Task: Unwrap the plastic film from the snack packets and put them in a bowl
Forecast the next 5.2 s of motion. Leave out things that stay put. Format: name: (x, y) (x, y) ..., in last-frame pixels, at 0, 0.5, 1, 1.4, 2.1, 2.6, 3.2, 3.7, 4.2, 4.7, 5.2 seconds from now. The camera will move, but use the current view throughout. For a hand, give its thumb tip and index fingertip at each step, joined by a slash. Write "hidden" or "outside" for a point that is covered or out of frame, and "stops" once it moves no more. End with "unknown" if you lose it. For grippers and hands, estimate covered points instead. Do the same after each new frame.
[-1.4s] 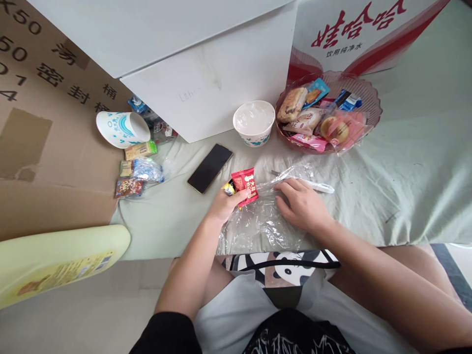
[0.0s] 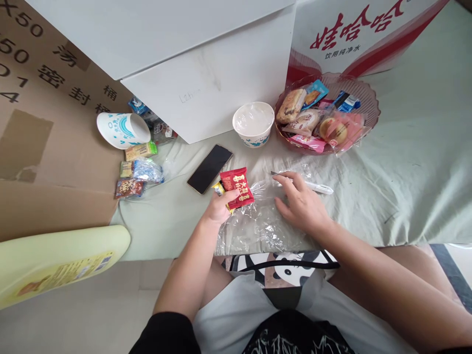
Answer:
red and yellow snack packets: (236, 188) (224, 188) (222, 183) (214, 180) (217, 187) (223, 187) (226, 187) (234, 190) (235, 191) (256, 202) (317, 135)
clear plastic film sheet: (260, 216) (257, 217) (262, 220) (264, 206) (263, 201) (273, 201) stops
white utility knife: (308, 184) (308, 184) (308, 184) (308, 184) (308, 184) (298, 180) (304, 174) (324, 161) (304, 170) (309, 180) (309, 180)
left hand: (240, 190)/(241, 183) (223, 187)/(232, 186) (224, 183)/(229, 178) (214, 181)/(220, 176) (218, 188)/(221, 172) (225, 187)/(228, 172) (228, 188)/(235, 181) (238, 194)/(241, 184) (238, 194)/(241, 188) (262, 207)/(268, 187) (272, 222)/(271, 188)
right hand: (278, 197)/(272, 178) (276, 201)/(270, 192) (275, 200)/(282, 210) (287, 184)/(293, 197) (282, 185)/(286, 184) (310, 177)/(299, 172) (306, 179)/(301, 173) (310, 177)/(304, 167) (309, 178)/(301, 165) (265, 214)/(261, 184) (313, 142)/(304, 147)

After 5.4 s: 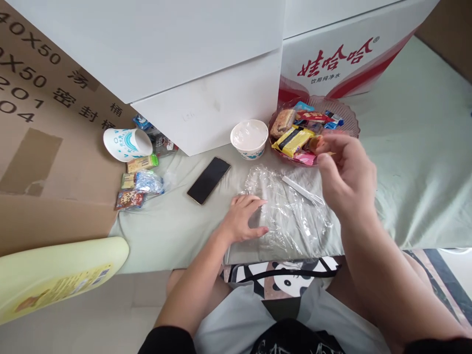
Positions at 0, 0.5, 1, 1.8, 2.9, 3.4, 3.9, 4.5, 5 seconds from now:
clear plastic film sheet: (286, 208) (252, 202) (255, 204) (264, 207) (245, 286) (264, 213) (259, 213) stops
left hand: (271, 232)/(269, 205) (258, 225)/(259, 214) (230, 212)/(234, 217) (229, 213)/(226, 224) (243, 242)/(236, 235) (243, 208)/(260, 194) (253, 208)/(255, 201) (249, 207)/(241, 198) (255, 215)/(256, 200)
right hand: (322, 153)/(317, 142) (280, 224)/(272, 217) (281, 244)/(264, 211) (293, 190)/(297, 171) (271, 301)/(259, 280) (264, 210)/(268, 214) (270, 209)/(266, 206) (269, 218)/(269, 199) (264, 217)/(267, 219)

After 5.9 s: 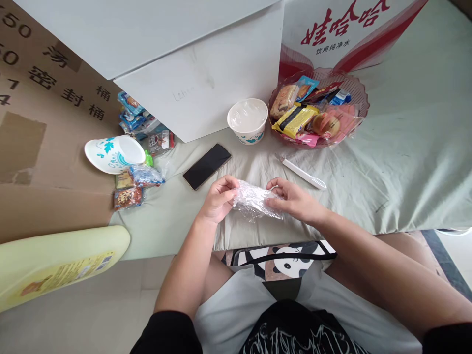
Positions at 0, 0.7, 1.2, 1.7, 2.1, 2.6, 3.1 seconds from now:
clear plastic film sheet: (254, 200) (262, 199) (231, 159) hidden hidden hidden hidden
white paper bowl with blue print: (248, 120) (248, 120) (248, 120) (248, 120) (246, 117) (264, 117) (384, 46)
pink scalloped bowl of snacks: (319, 108) (319, 108) (319, 108) (319, 108) (320, 105) (335, 106) (466, 86)
left hand: (242, 191)/(237, 190) (263, 205)/(265, 191) (222, 166)/(220, 166) (255, 123)/(253, 132) (255, 136)/(253, 130) (267, 134)/(267, 132) (376, 71)/(371, 77)
right hand: (264, 202)/(266, 194) (267, 207)/(265, 208) (327, 156)/(320, 155) (335, 150)/(323, 139) (318, 153)/(310, 142) (337, 143)/(349, 138) (430, 126)/(445, 135)

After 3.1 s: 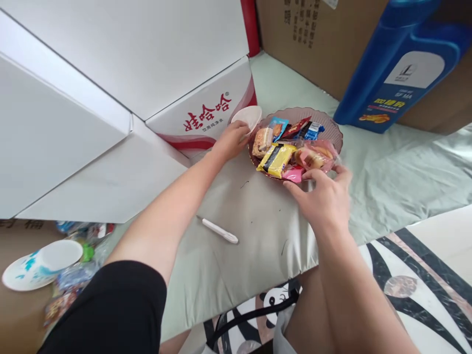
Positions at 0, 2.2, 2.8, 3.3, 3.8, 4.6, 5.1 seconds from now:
white paper bowl with blue print: (43, 265) (43, 265) (48, 280) (69, 251) (99, 232) (36, 219) (79, 228)
clear plastic bowl: hidden hidden hidden hidden hidden (98, 217) (128, 207)
left hand: (249, 138)/(250, 140) (157, 264)/(155, 282) (123, 296)/(127, 306) (123, 301)/(145, 294) (114, 308)/(137, 299) (109, 312)/(132, 302) (114, 307)/(136, 297)

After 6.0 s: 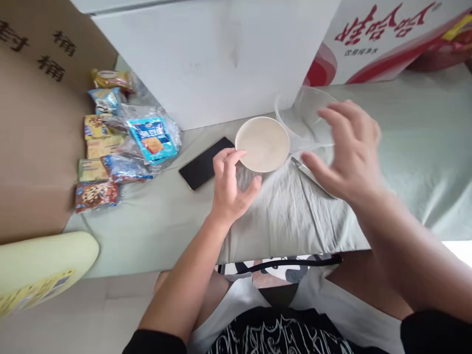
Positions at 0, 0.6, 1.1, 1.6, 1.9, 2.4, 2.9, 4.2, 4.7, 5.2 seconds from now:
white utility knife: (310, 174) (310, 174) (310, 174) (310, 174) (310, 174) (310, 177) (310, 176) (330, 176) (323, 186) (316, 193)
white paper bowl with blue print: (263, 146) (268, 144) (274, 151) stops
film-wrapped blue snack packet: (153, 139) (153, 139) (153, 139) (153, 139) (158, 140) (196, 143) (198, 138) (300, 187) (277, 191) (279, 187)
black smartphone: (205, 164) (205, 164) (221, 157) (219, 164) (215, 170) stops
left hand: (257, 177)/(247, 153) (251, 172)/(248, 169) (227, 168)/(222, 153) (216, 175)/(205, 160) (176, 158)/(170, 149) (193, 156)/(186, 139) (197, 149)/(195, 143) (304, 200)/(287, 175) (269, 192)/(266, 177) (274, 202)/(274, 175)
right hand: (307, 153)/(310, 131) (340, 163)/(343, 150) (329, 162)/(328, 149) (310, 181)/(308, 178) (310, 181)/(308, 177) (309, 180)/(308, 176) (308, 179)/(306, 176) (308, 188)/(310, 180) (313, 190)/(305, 182) (304, 197)/(297, 191)

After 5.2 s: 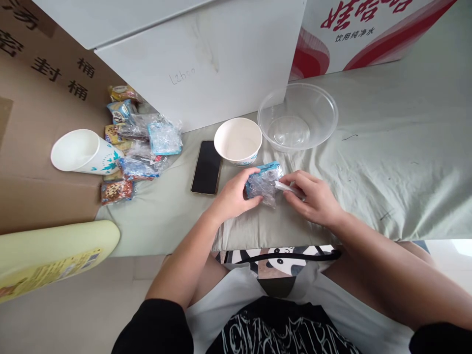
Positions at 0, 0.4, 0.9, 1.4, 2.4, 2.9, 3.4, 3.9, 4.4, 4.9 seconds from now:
white utility knife: (288, 188) (286, 188) (297, 183) (308, 181) (332, 169) stops
film-wrapped blue snack packet: (264, 183) (261, 183) (263, 182) (264, 182) (275, 185) stops
left hand: (261, 196)/(261, 172) (259, 192)/(259, 173) (261, 194)/(259, 173) (256, 192)/(258, 173) (255, 189)/(259, 189) (254, 187)/(259, 189) (253, 185)/(257, 190) (254, 186)/(258, 189) (256, 186)/(260, 185) (234, 173)/(235, 177)
right hand: (286, 192)/(280, 186) (286, 192)/(277, 188) (300, 184)/(290, 181) (312, 180)/(303, 177) (312, 179)/(301, 178) (313, 180)/(300, 178) (312, 180)/(300, 178) (302, 185)/(292, 185) (298, 180)/(290, 175) (307, 168)/(306, 167)

